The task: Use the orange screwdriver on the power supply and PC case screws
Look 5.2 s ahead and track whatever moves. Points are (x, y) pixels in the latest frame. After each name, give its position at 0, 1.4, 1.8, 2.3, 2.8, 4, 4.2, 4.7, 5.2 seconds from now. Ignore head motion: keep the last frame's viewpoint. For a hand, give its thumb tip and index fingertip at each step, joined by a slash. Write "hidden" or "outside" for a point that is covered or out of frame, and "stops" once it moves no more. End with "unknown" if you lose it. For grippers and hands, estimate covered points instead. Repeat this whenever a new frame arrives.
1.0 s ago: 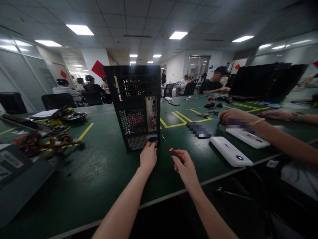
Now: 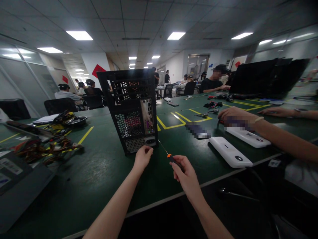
orange and black screwdriver: (170, 157) (155, 164) (155, 164) (154, 163) (152, 164) stops
left hand: (152, 149)/(153, 150) (148, 145)/(146, 145) (147, 145)/(146, 145) (146, 146)/(145, 146) stops
right hand: (173, 163)/(173, 160) (155, 161)/(156, 160) (154, 160)/(155, 159) (154, 159)/(155, 158) (150, 160)/(152, 160) (152, 159)/(152, 161) (153, 159)/(152, 160) (151, 159)/(150, 161) (151, 158)/(149, 161)

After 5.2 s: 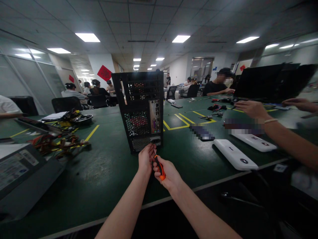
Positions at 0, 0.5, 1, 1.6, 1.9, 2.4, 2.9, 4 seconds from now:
orange and black screwdriver: (158, 162) (159, 162) (159, 162) (158, 162) (157, 162) (158, 161) (158, 161) (159, 156)

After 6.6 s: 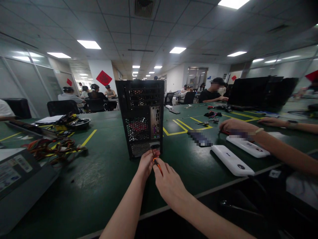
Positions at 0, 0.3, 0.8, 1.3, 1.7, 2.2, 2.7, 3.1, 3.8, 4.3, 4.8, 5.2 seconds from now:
right hand: (157, 172)/(154, 165) (157, 168)/(156, 162) (159, 167)/(158, 160) (159, 172)/(156, 164) (160, 173)/(153, 165) (157, 175)/(158, 168) (156, 177)/(157, 168) (158, 171)/(158, 169) (156, 170)/(160, 168) (155, 164)/(160, 167) (159, 164)/(160, 165) (161, 168)/(158, 163)

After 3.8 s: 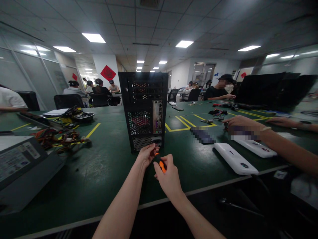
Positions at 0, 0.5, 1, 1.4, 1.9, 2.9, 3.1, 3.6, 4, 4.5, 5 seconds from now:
right hand: (157, 163)/(160, 162) (156, 158)/(161, 161) (159, 158)/(161, 159) (162, 161)/(158, 156) (159, 160)/(158, 157) (160, 161)/(158, 156) (162, 161)/(159, 158) (163, 162)/(161, 156) (161, 158)/(161, 156) (162, 160)/(161, 160) (161, 157)/(161, 160)

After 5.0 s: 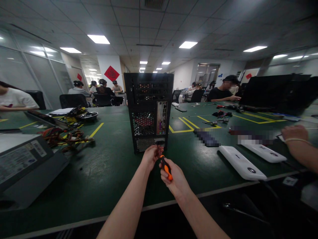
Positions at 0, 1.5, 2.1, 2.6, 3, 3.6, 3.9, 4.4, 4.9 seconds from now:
right hand: (166, 159)/(165, 162) (163, 158)/(160, 158) stops

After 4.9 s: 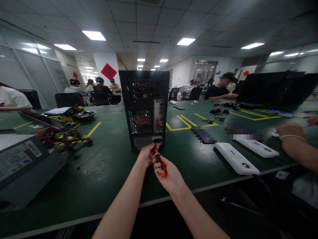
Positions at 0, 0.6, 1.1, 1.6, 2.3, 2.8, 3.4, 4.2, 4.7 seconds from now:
right hand: (159, 156)/(157, 156) (164, 156)/(163, 155) (159, 162)/(157, 156) (157, 164)/(154, 156) (158, 162)/(157, 156) (159, 163)/(157, 158) (161, 161)/(158, 158) (162, 159)/(161, 156) (160, 162)/(159, 157)

